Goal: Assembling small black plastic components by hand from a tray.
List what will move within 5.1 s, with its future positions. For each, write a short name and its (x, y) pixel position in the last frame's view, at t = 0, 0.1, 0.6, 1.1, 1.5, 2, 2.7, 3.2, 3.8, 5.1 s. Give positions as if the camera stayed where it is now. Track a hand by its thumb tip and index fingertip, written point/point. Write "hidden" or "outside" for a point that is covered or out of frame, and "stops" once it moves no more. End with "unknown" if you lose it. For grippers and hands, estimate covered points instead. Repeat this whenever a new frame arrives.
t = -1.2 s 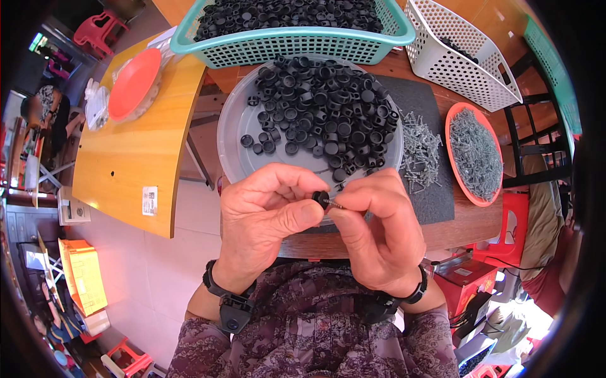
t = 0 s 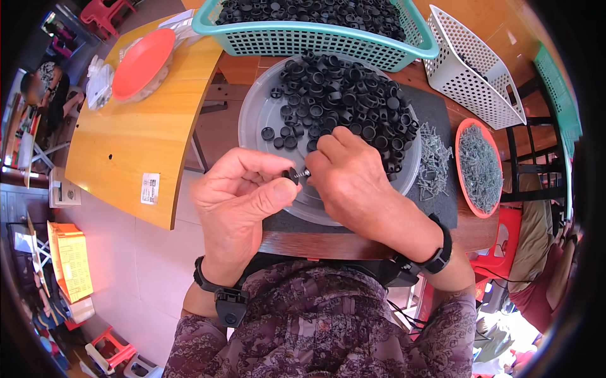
black plastic plunger cap: (291, 176) (291, 174) (312, 177) (325, 185) (331, 188) (339, 195) (341, 200) (351, 203) (351, 208) (352, 209)
small metal spring: (302, 174) (303, 174) (324, 173) (337, 184) (342, 186) (351, 192) (352, 200) hidden hidden hidden
round black plastic housing: hidden (309, 179) (327, 194) (337, 192) (347, 196) (356, 200) (364, 198) (364, 200) (361, 201) (359, 205)
left hand: (288, 182)/(275, 164) (291, 183)/(277, 163) (314, 189)/(303, 165) (323, 194)/(313, 169) (329, 198)/(320, 172) (340, 209)/(327, 182) (346, 213)/(327, 184) (356, 222)/(339, 192) (358, 225)/(341, 196) (359, 227)/(346, 192)
right hand: (322, 179)/(319, 168) (320, 189)/(325, 178) (337, 199)/(333, 183) (337, 209)/(349, 183) (345, 213)/(353, 185) (357, 212)/(361, 181) (367, 209)/(367, 181) (368, 213)/(368, 183) (362, 216)/(367, 185) (371, 211)/(371, 194)

